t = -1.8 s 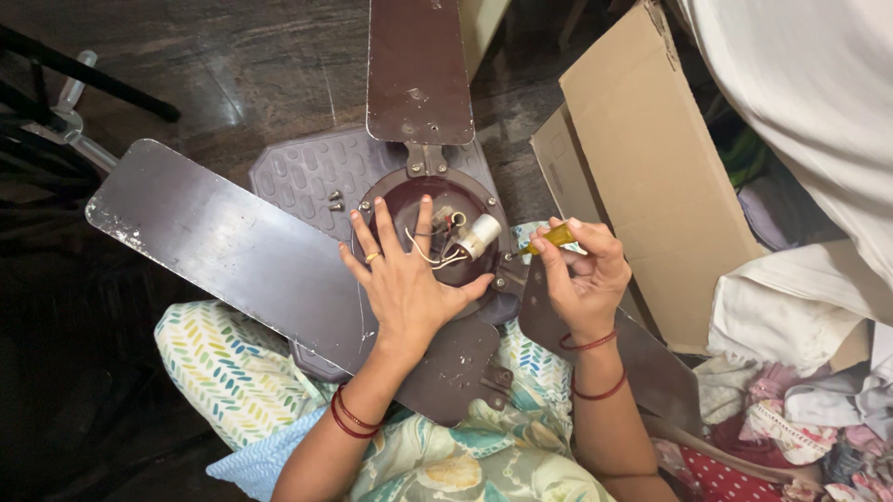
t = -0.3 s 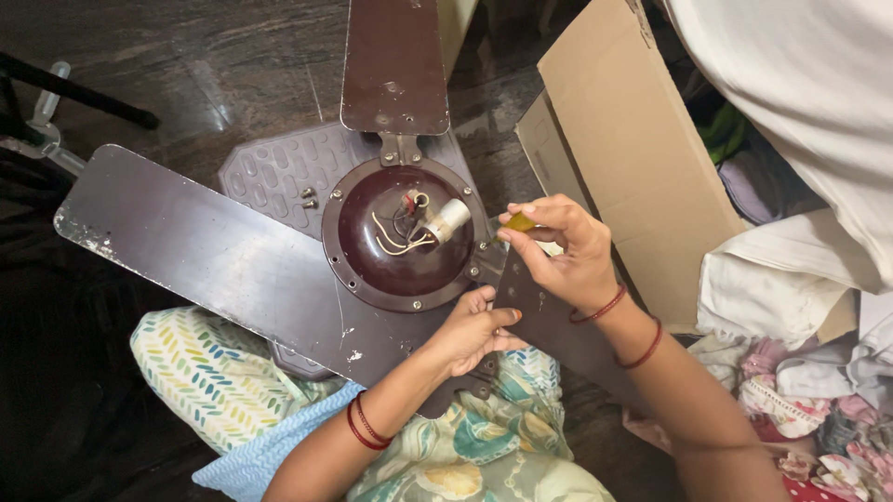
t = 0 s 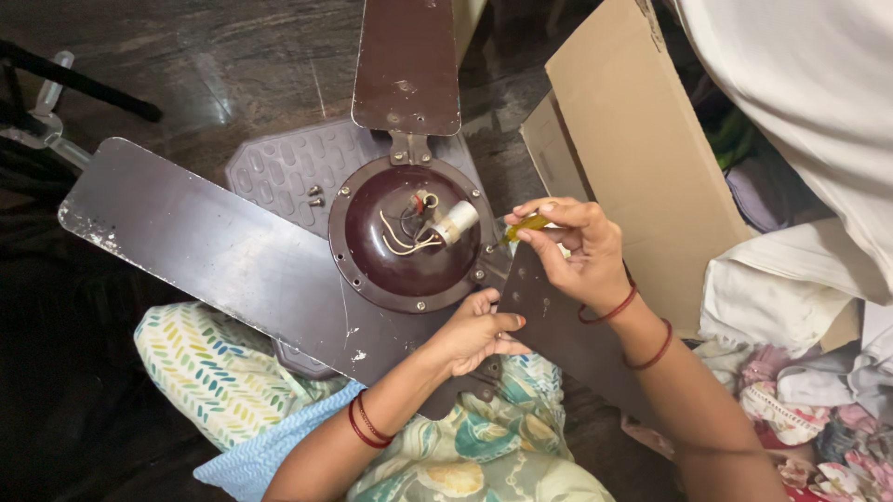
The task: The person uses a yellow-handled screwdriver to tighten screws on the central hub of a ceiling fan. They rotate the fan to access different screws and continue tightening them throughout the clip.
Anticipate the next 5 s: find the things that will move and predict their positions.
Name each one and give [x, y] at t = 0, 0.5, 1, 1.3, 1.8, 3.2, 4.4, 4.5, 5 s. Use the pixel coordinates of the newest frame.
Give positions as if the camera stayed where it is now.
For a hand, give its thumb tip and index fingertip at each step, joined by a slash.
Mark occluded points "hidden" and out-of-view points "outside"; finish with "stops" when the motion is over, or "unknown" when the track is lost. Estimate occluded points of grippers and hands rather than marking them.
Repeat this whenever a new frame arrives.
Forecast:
right hand: [529, 237]/[546, 213] [529, 225]/[559, 188] [532, 225]/[560, 197] [536, 230]/[568, 195] [542, 240]/[559, 209] [535, 229]/[551, 201] [526, 236]/[550, 215] stops

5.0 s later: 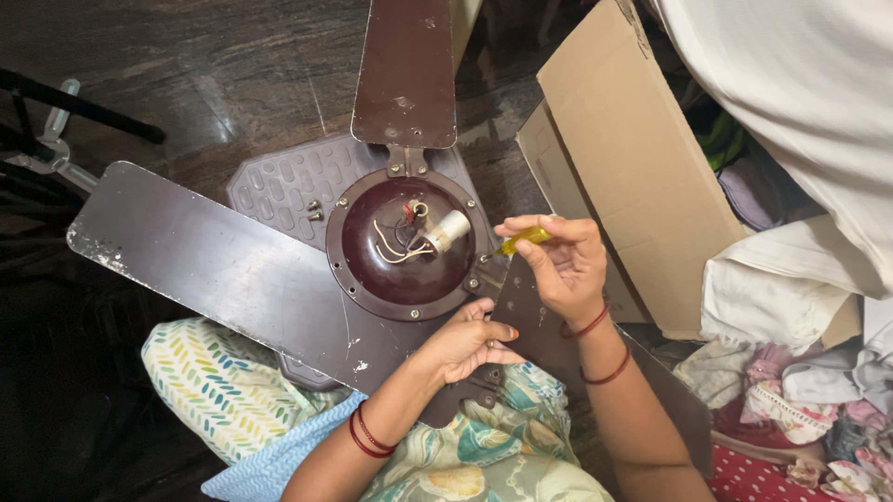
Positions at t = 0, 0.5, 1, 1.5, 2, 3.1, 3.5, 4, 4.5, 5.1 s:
right hand: [523, 246]/[544, 224] [523, 236]/[548, 216] [533, 235]/[549, 215] [525, 244]/[535, 223] [519, 243]/[558, 217] [530, 243]/[554, 218] [531, 246]/[557, 221] stops

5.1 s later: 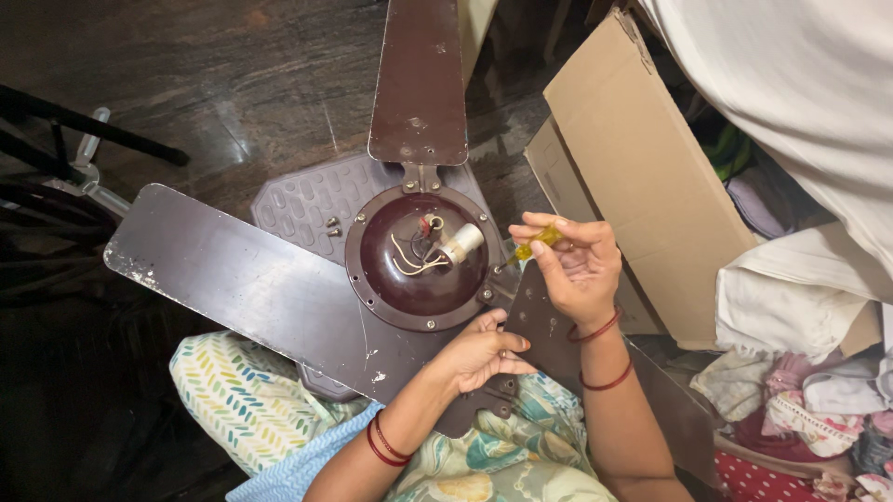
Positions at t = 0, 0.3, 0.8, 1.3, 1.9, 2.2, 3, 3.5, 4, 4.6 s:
right hand: [538, 246]/[561, 228] [547, 243]/[572, 212] [536, 236]/[583, 213] [536, 242]/[567, 221] [541, 252]/[569, 229] [527, 244]/[568, 220] [526, 249]/[540, 217] [532, 246]/[550, 220] [524, 245]/[542, 220] [536, 244]/[571, 211]

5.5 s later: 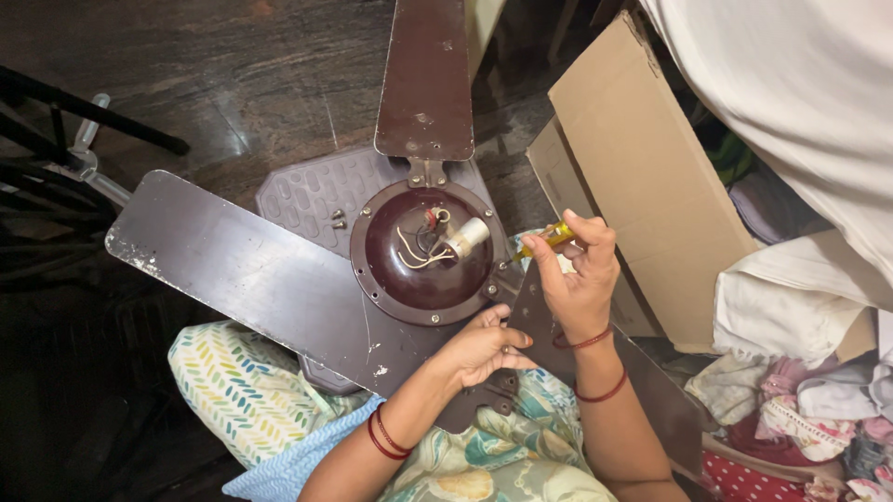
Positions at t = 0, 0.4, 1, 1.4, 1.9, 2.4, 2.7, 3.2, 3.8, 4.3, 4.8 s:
right hand: [533, 240]/[567, 218] [534, 241]/[563, 218] [537, 241]/[558, 215] [540, 249]/[573, 211] [517, 256]/[561, 230] [549, 240]/[565, 218] [549, 243]/[563, 218] [549, 247]/[573, 228] [545, 248]/[559, 233] [554, 250]/[574, 230] [543, 243]/[568, 229]

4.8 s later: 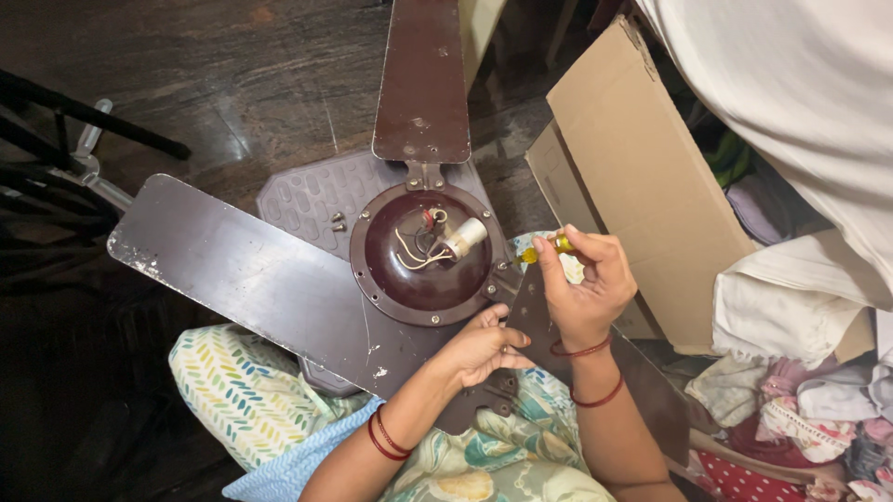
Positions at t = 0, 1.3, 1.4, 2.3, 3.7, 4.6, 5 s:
yellow-handled screwdriver: [544, 248] [547, 246] [549, 246] [549, 248] [545, 251] [557, 254] [548, 268]
right hand: [543, 245]/[568, 231] [547, 247]/[578, 230] [549, 247]/[579, 227] [540, 246]/[581, 230] [549, 252]/[567, 226] [565, 261]/[589, 234] [517, 274]/[530, 263]

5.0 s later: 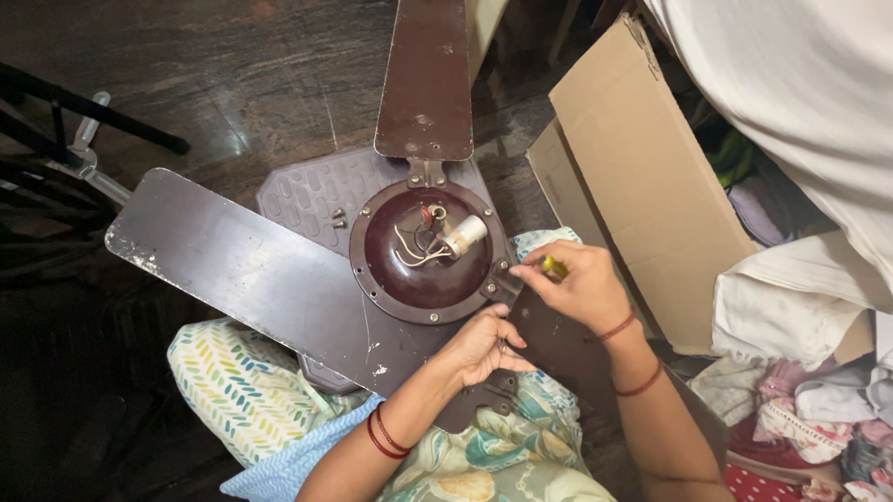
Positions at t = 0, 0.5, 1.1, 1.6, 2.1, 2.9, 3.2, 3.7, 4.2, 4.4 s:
yellow-handled screwdriver: [550, 266] [526, 272] [532, 271] [524, 274] [523, 271] [534, 265] [539, 266] [537, 259] [431, 161] [381, 172]
small metal screw: [504, 264] [502, 265] [502, 266] [501, 264] [500, 265] [506, 266] [508, 269] [499, 266] [398, 181] [360, 195]
left hand: [517, 336]/[524, 313] [516, 333]/[520, 313] [517, 339]/[522, 313] [517, 336]/[524, 307] [515, 337]/[522, 311] [516, 338]/[523, 310] [517, 339]/[522, 313] [520, 336]/[522, 306] [527, 351]/[532, 324] [529, 353]/[534, 324]
right hand: [518, 272]/[532, 261] [504, 271]/[509, 260] [507, 278]/[510, 257] [505, 277]/[504, 262] [508, 277]/[501, 260] [514, 276]/[516, 261] [516, 277]/[520, 265] [512, 272]/[513, 259] [411, 189]/[410, 169] [371, 200]/[371, 183]

